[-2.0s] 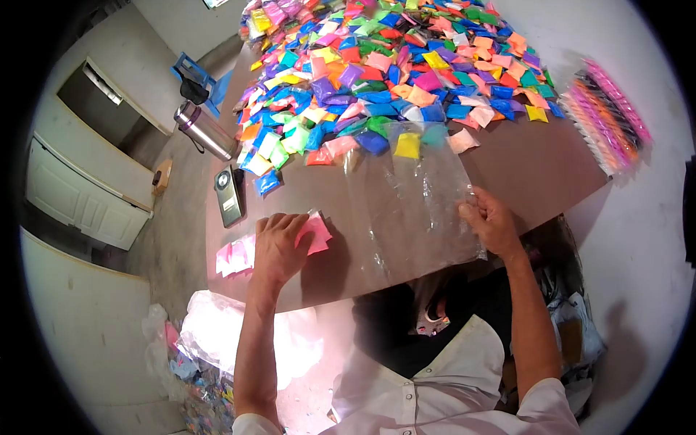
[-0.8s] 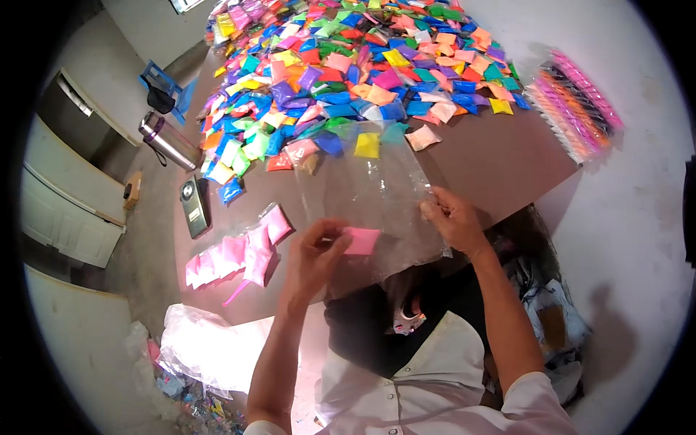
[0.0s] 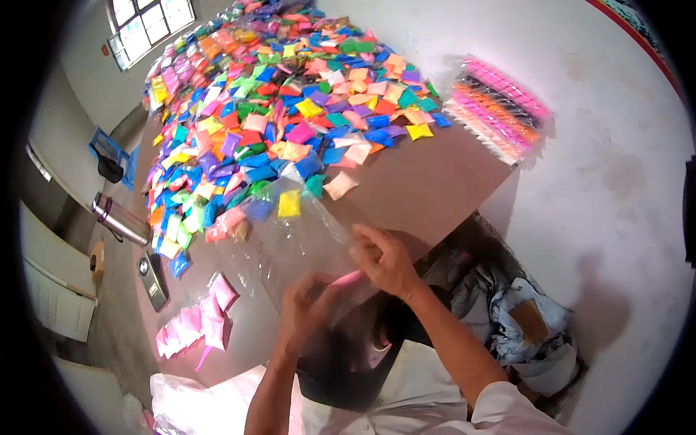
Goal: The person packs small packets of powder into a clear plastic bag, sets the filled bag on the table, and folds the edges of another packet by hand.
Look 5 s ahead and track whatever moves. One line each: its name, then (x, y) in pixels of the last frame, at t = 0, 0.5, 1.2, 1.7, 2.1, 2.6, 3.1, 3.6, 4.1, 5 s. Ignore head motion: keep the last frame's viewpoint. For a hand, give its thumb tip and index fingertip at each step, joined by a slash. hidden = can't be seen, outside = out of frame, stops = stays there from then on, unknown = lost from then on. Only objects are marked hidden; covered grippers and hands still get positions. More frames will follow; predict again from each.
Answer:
clear plastic bag: (296, 245) (300, 253) (302, 252) (290, 269) (295, 271) (296, 263) (297, 262) (293, 269) (297, 268) (297, 262)
pink powder packet: (214, 331) (214, 331) (214, 331) (213, 327) (231, 321) (344, 264) (352, 263) stops
pink powder packet: (211, 308) (211, 308) (211, 308) (211, 308) (211, 308) (211, 308) (211, 308) (209, 304) (241, 299) (348, 254)
left hand: (338, 289)/(336, 284) (350, 289)/(346, 280) (350, 292)/(347, 276) (214, 327)/(201, 315) (231, 323)/(224, 318) (328, 274)/(326, 270) (345, 281)/(343, 269) (211, 299)/(208, 288) (232, 300)/(226, 294) (340, 263)/(332, 255)
right hand: (355, 250)/(357, 229) (359, 252)/(364, 236) (370, 246)/(366, 238) (368, 248)/(366, 239) (368, 251)/(367, 240) (366, 250)/(366, 240) (364, 251)/(364, 240) stops

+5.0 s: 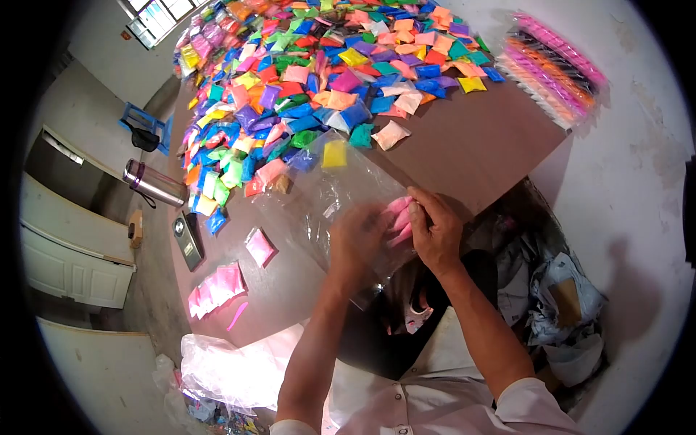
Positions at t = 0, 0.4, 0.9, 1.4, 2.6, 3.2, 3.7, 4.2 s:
clear plastic bag: (341, 215) (338, 216) (338, 223) (339, 221) (312, 232) (313, 244) (316, 237) (319, 230)
pink powder packet: (402, 236) (401, 235) (401, 236) (401, 236) (379, 251) stops
pink powder packet: (401, 224) (399, 223) (397, 224) (399, 223) (367, 242) stops
pink powder packet: (398, 208) (394, 208) (392, 210) (393, 210) (368, 230) stops
pink powder packet: (260, 247) (260, 247) (266, 257) (345, 219) (361, 219) stops
pink powder packet: (233, 277) (233, 277) (233, 277) (233, 277) (233, 277) (231, 279) (326, 230) (360, 210)
left hand: (388, 218)/(380, 209) (378, 230)/(375, 219) (262, 248)/(252, 240) (329, 225)/(329, 226) (351, 240)/(351, 229) (226, 273)/(215, 260) (315, 238)/(312, 238) (346, 225)/(344, 218)
right hand: (415, 204)/(413, 190) (415, 205)/(414, 192) (417, 205)/(414, 192) (415, 205)/(413, 193) (386, 218)/(380, 202) (386, 219)/(381, 203) (386, 219)/(381, 204) (385, 219)/(380, 197)

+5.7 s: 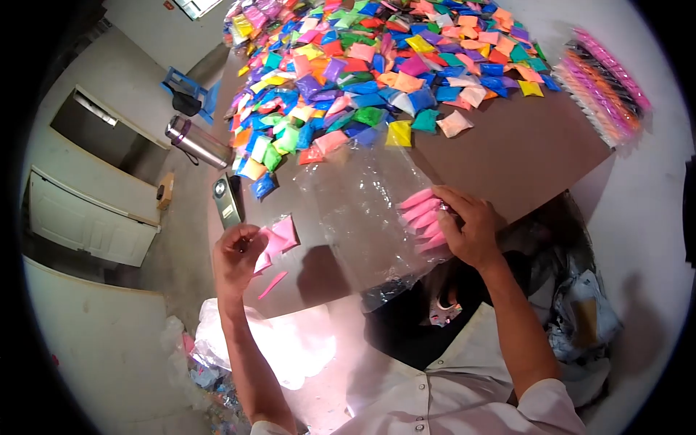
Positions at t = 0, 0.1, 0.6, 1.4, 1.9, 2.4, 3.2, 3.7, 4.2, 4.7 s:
pink powder packet: (268, 238) (296, 228) (403, 192) (414, 187) stops
pink powder packet: (285, 233) (285, 233) (285, 233) (285, 233) (285, 233) (285, 233) (285, 233) (285, 233) (284, 231) (329, 193)
left hand: (262, 239)/(259, 234) (288, 227)/(284, 226) (391, 201)/(385, 196) (342, 219)/(343, 208) (363, 244)/(375, 231) (363, 245)/(375, 233) (356, 244)/(369, 232) (355, 248)/(368, 237) (281, 231)/(277, 214) (314, 202)/(309, 198)

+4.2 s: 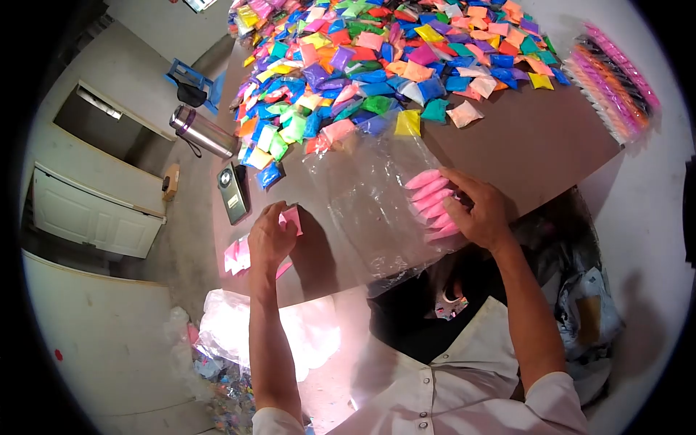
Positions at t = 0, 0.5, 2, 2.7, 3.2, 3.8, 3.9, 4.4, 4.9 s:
clear plastic bag: (383, 204) (390, 197) (388, 203) (385, 202) (393, 194) (393, 194) (391, 199) (378, 213) (379, 215)
pink powder packet: (443, 233) (445, 232) (447, 238) (449, 237) (450, 236) (449, 237) (449, 243) (441, 253) (443, 252)
pink powder packet: (439, 222) (441, 222) (443, 227) (445, 227) (445, 227) (445, 227) (445, 233) (437, 242) (438, 242)
pink powder packet: (434, 211) (437, 211) (438, 217) (439, 218) (439, 217) (440, 217) (439, 223) (432, 233) (432, 234)
pink powder packet: (431, 200) (433, 199) (432, 208) (433, 208) (434, 208) (435, 208) (434, 214) (426, 224) (426, 225)
pink powder packet: (427, 190) (429, 190) (428, 198) (429, 198) (430, 198) (429, 198) (428, 204) (419, 216) (420, 215)
pink powder packet: (422, 179) (424, 180) (424, 187) (425, 187) (426, 187) (424, 187) (422, 194) (412, 206) (414, 205)
pink powder packet: (290, 221) (331, 186) (419, 176) (420, 176) (423, 175) (423, 174) (420, 181) (408, 193) (409, 194)
pink powder packet: (248, 250) (248, 250) (248, 250) (253, 252) (368, 177) (418, 164) (415, 171) (405, 182) (405, 183)
left hand: (287, 220)/(283, 203) (321, 191)/(316, 187) (357, 205)/(349, 192) (241, 245)/(242, 232) (350, 183)/(348, 179) (394, 177)/(395, 169) (394, 185)/(396, 177) (378, 200)/(384, 186) (270, 223)/(263, 212)
right hand: (451, 200)/(446, 171) (450, 200)/(447, 171) (447, 192)/(441, 166) (448, 193)/(442, 167) (450, 192)/(443, 168) (443, 178)/(439, 148) (440, 186)/(434, 157) (427, 199)/(422, 167) (432, 197)/(426, 170)

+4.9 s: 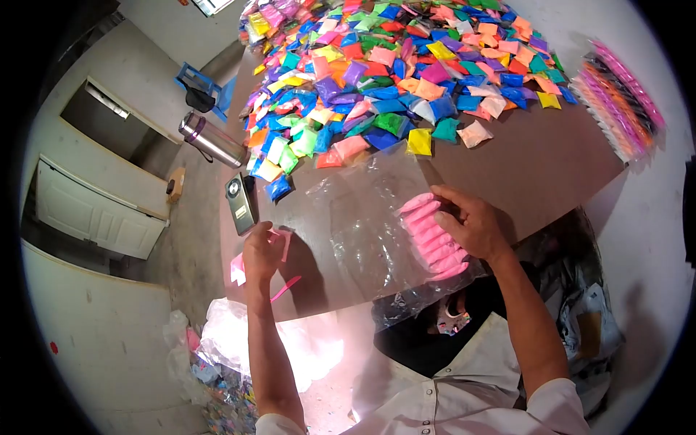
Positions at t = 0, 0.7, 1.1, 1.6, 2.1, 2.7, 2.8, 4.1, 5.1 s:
pink powder packet: (280, 244) (392, 196) (416, 190) (410, 195) stops
pink powder packet: (243, 267) (243, 267) (243, 267) (243, 267) (240, 266) (367, 203) (384, 195) (410, 184) (410, 185)
pink powder packet: (241, 268) (241, 268) (241, 268) (241, 268) (241, 268) (241, 268) (241, 268) (241, 268) (271, 266)
left hand: (279, 236)/(271, 224) (379, 208)/(378, 203) (389, 206)/(392, 200) (352, 225)/(350, 211) (238, 263)/(227, 256) (363, 206)/(357, 201) (376, 198)/(372, 195) (362, 212)/(363, 200) (267, 260)/(260, 245)
right hand: (442, 217)/(437, 191) (440, 218)/(436, 187) (438, 211)/(435, 183) (435, 212)/(432, 182) (437, 211)/(434, 183) (437, 211)/(435, 183) (438, 211)/(436, 183) (434, 197)/(429, 173) (437, 196)/(433, 176)

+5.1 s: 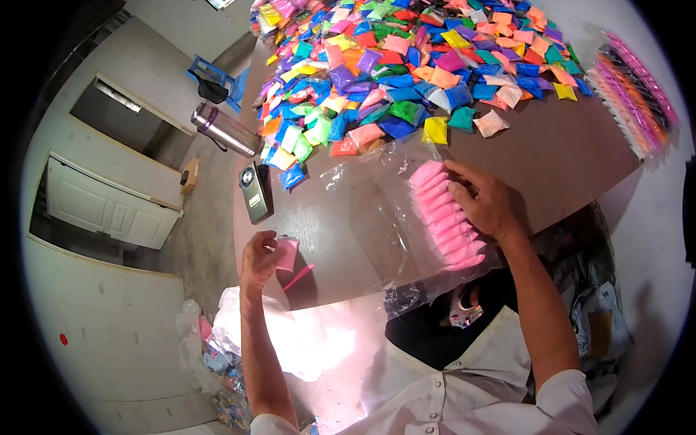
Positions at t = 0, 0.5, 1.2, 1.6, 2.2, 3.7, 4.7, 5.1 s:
pink powder packet: (425, 173) (429, 168) (430, 163) (434, 160) (433, 163) (423, 174) (429, 169) (433, 166)
pink powder packet: (284, 254) (350, 206) (422, 158) (430, 149) (429, 156) (421, 164) (426, 160) (431, 156)
pink powder packet: (267, 248) (267, 248) (267, 248) (267, 248) (267, 248) (259, 251) (370, 188) (383, 169)
left hand: (280, 248)/(274, 233) (327, 217)/(325, 209) (399, 183)/(402, 167) (406, 184)/(410, 164) (405, 181)/(410, 164) (262, 241)/(251, 234) (365, 195)/(366, 185) (380, 178)/(371, 170)

